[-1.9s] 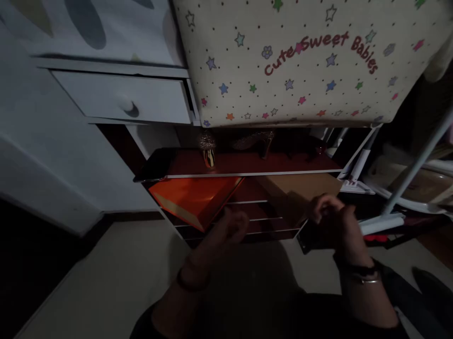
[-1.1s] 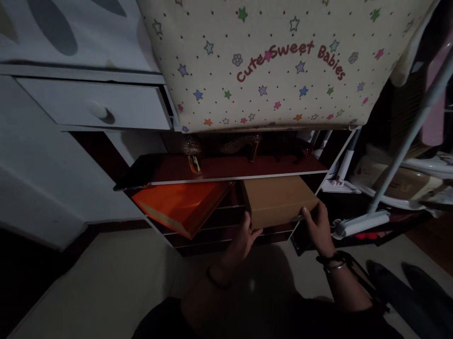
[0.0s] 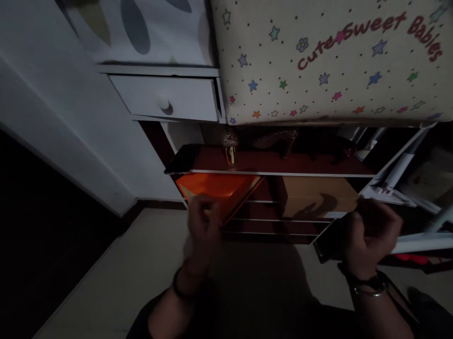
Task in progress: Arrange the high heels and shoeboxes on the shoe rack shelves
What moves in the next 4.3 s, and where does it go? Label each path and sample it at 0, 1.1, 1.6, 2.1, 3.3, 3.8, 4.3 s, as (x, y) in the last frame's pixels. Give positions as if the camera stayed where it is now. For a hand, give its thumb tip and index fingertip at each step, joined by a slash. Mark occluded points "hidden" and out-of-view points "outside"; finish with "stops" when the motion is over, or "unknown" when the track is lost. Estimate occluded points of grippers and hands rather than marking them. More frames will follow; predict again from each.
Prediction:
orange shoebox: (219, 193) (238, 199) (247, 195) (248, 194) (247, 193) (244, 188) (244, 188)
left hand: (216, 206)/(212, 204) (208, 200)/(216, 196) (222, 192)/(227, 198) (221, 188)/(225, 190) (221, 189)/(222, 188) (227, 158)/(209, 146) (239, 144)/(230, 137)
right hand: (349, 217)/(368, 204) (264, 220)/(270, 207) (270, 229)/(278, 209) (353, 198)/(353, 196) (350, 197)/(342, 193) (309, 157)/(316, 144) unknown

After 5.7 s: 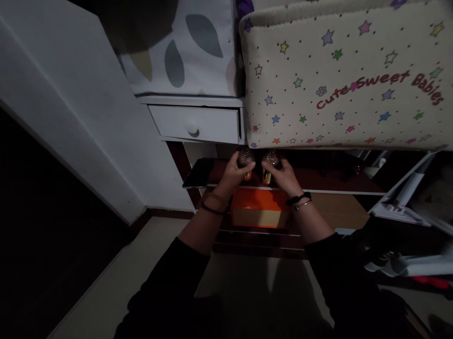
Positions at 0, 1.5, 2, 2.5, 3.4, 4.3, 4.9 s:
dark red high heel: (356, 167) hidden (364, 165) (360, 164) (325, 164) (319, 163) (322, 167)
left hand: (256, 163)/(249, 153) (314, 167)/(301, 162) (311, 160)/(302, 159) (309, 160)/(302, 155) (306, 160)/(299, 156) (307, 161)/(298, 159) (301, 204)/(289, 190)

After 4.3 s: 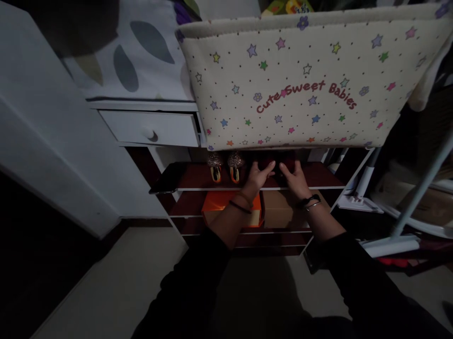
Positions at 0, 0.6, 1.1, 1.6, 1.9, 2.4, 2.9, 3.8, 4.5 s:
gold glitter high heel: (235, 167) (235, 167) (235, 167) (235, 167) (235, 167) (235, 167) (235, 167) (235, 167) (265, 161)
dark red high heel: (264, 163) (268, 168) (268, 168) (268, 168) (268, 168) (268, 168) (268, 168) (278, 165) (299, 168)
dark red high heel: (285, 164) (284, 167) (284, 167) (284, 167) (284, 167) (284, 167) (284, 167) (309, 169) (319, 169)
left hand: (274, 162)/(268, 161) (265, 204)/(257, 191) (235, 278)/(205, 193) (220, 320)/(193, 227) (228, 275)/(225, 265) (240, 265)/(231, 278) (205, 236)/(201, 237) (202, 237)/(199, 243) (195, 238)/(193, 243)
right hand: (281, 165)/(286, 157) (291, 207)/(295, 197) (298, 258)/(317, 191) (299, 290)/(315, 225) (293, 266)/(285, 253) (253, 271)/(267, 283) (291, 196)/(286, 179) (274, 183)/(265, 170) (255, 180)/(253, 164)

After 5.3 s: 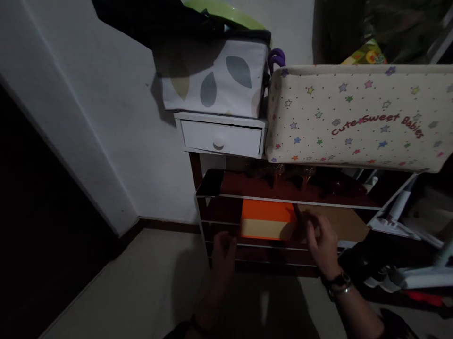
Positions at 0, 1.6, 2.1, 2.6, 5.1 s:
brown cardboard shoebox: (341, 226) (372, 265) (367, 271) (360, 279) (341, 229)
orange shoebox: (268, 218) (268, 218) (268, 218) (268, 218) (247, 275)
left hand: (235, 237)/(228, 234) (226, 251)/(225, 242) (313, 295)/(302, 269) (304, 265)/(332, 279) (226, 299)/(244, 277)
right hand: (305, 223)/(303, 212) (443, 301)/(424, 296) unknown

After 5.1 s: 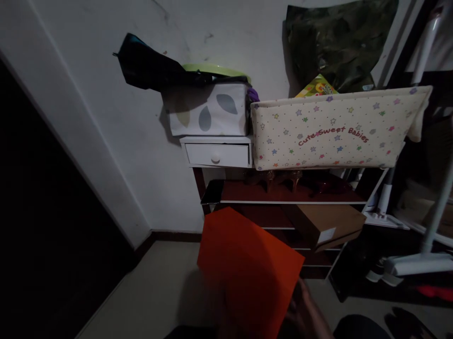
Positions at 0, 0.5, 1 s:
orange shoebox: (248, 268) (257, 250) (257, 223)
right hand: (301, 289)/(288, 273) (286, 272)/(295, 256) (264, 234)/(277, 233)

